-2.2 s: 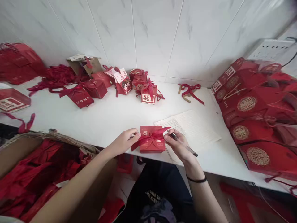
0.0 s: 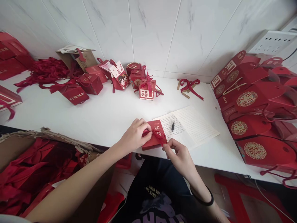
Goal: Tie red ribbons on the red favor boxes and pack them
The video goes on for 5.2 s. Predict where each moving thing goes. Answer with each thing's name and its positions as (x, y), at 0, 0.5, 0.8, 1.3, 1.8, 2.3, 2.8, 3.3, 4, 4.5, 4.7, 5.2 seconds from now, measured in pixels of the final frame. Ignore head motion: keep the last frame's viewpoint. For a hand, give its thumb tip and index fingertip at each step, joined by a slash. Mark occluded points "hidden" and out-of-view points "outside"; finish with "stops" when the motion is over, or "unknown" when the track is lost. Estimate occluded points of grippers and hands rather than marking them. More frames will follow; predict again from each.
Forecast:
left hand: (150, 132)/(149, 134) (150, 132)/(150, 133) (148, 129)/(151, 131) (149, 129)/(151, 132) (150, 133)/(150, 134) (150, 132)/(150, 134) (151, 132)/(151, 133) (151, 131)/(151, 133) (150, 132)/(151, 134) (144, 129)/(138, 135) (148, 131)/(143, 136) (143, 128)/(143, 136)
right hand: (164, 143)/(169, 153) (160, 168)/(167, 179) (133, 162)/(128, 161) (140, 145)/(133, 142) (145, 152)/(138, 151) (139, 166)/(132, 165) (168, 135)/(170, 144) (165, 135)/(162, 130) (158, 130)/(157, 127) (157, 129)/(159, 133) (159, 126)/(162, 135) (163, 126)/(168, 138)

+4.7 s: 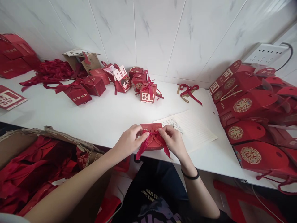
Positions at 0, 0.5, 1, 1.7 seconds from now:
clear pen with black grip: (173, 133) (173, 133) (173, 133) (176, 140)
right hand: (160, 128)/(162, 136) (163, 128)/(168, 140) (162, 129)/(168, 138) (173, 135)/(172, 130)

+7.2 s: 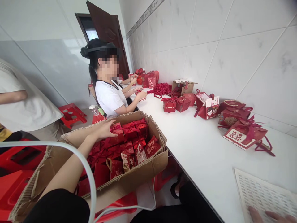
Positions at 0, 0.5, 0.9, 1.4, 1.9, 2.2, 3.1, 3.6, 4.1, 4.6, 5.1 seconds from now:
red favor box with bow and cord handle: (245, 134) (245, 134) (245, 134) (245, 134) (245, 134) (245, 134) (245, 134) (245, 134) (245, 134) (241, 130) (238, 125)

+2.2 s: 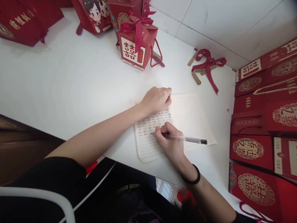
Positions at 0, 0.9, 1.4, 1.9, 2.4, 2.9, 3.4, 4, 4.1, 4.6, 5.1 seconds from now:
red favor box with bow and cord handle: (137, 45) (137, 45) (137, 45) (137, 45) (131, 47) (131, 41) (83, 40) (88, 93) (90, 95) (91, 94) (93, 116)
clear pen with black grip: (181, 138) (186, 138) (193, 137) (224, 125) (219, 120) (214, 118) (208, 115) (210, 116) (219, 119) (215, 119) (202, 123)
left hand: (167, 98)/(168, 101) (168, 98)/(169, 99) (168, 98)/(170, 100) (169, 98)/(169, 99) (137, 68)/(121, 43) (140, 46)/(112, 24) (60, 60)/outside (72, 114)/(64, 74) (69, 115)/(64, 75) (71, 113)/(66, 73) unknown
right hand: (157, 128)/(167, 137) (160, 129)/(170, 139) (166, 128)/(176, 138) (210, 105)/(209, 111) (218, 106)/(209, 105) (220, 106)/(202, 110) (203, 112)/(211, 100) (204, 116)/(199, 108) (205, 116)/(199, 108) (206, 119)/(197, 112) (181, 126)/(193, 117)

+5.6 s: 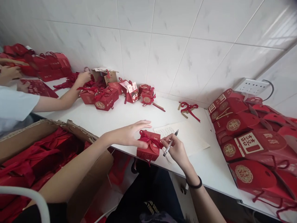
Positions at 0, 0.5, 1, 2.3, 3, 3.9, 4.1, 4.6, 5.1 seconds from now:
red favor box with bow and cord handle: (149, 146) (150, 143) (151, 141) stops
clear pen with black grip: (170, 143) (172, 147) (168, 149) (165, 158) (171, 144) (168, 133) (170, 133) (170, 141) (170, 135)
left hand: (145, 147)/(151, 130) (151, 140)/(152, 140) (151, 138)/(149, 140) (150, 137)/(150, 139) (146, 132)/(141, 136) (152, 140)/(154, 143) stops
right hand: (161, 139)/(166, 142) (164, 142)/(167, 144) (161, 144)/(162, 146) (161, 153)/(163, 158) (164, 139)/(168, 144) (161, 130)/(164, 131) (162, 129)/(164, 129) (163, 134)/(165, 141) (161, 132)/(164, 133)

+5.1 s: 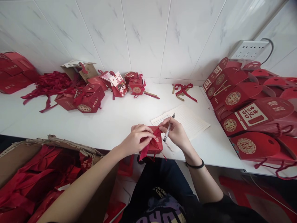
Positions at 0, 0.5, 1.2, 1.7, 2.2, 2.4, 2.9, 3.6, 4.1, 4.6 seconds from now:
clear pen with black grip: (169, 128) (166, 129) (169, 134) (171, 136) (172, 140) (171, 138) (170, 137) (174, 134) (171, 128) (185, 123)
left hand: (150, 137)/(155, 139) (152, 137)/(154, 134) (148, 137)/(149, 130) (144, 131)/(142, 135) (140, 134)/(139, 133) (141, 130)/(133, 137) (143, 129)/(137, 134) (145, 130)/(144, 128) (150, 134)/(154, 136) (147, 141)/(140, 138)
right hand: (159, 127)/(162, 126) (157, 129)/(160, 128) (160, 132)/(164, 134) (163, 133)/(166, 133) (163, 136)/(165, 136) (162, 136)/(165, 136) (161, 134)/(165, 133) (163, 132)/(167, 132) (161, 126)/(165, 125) (176, 122)/(176, 121)

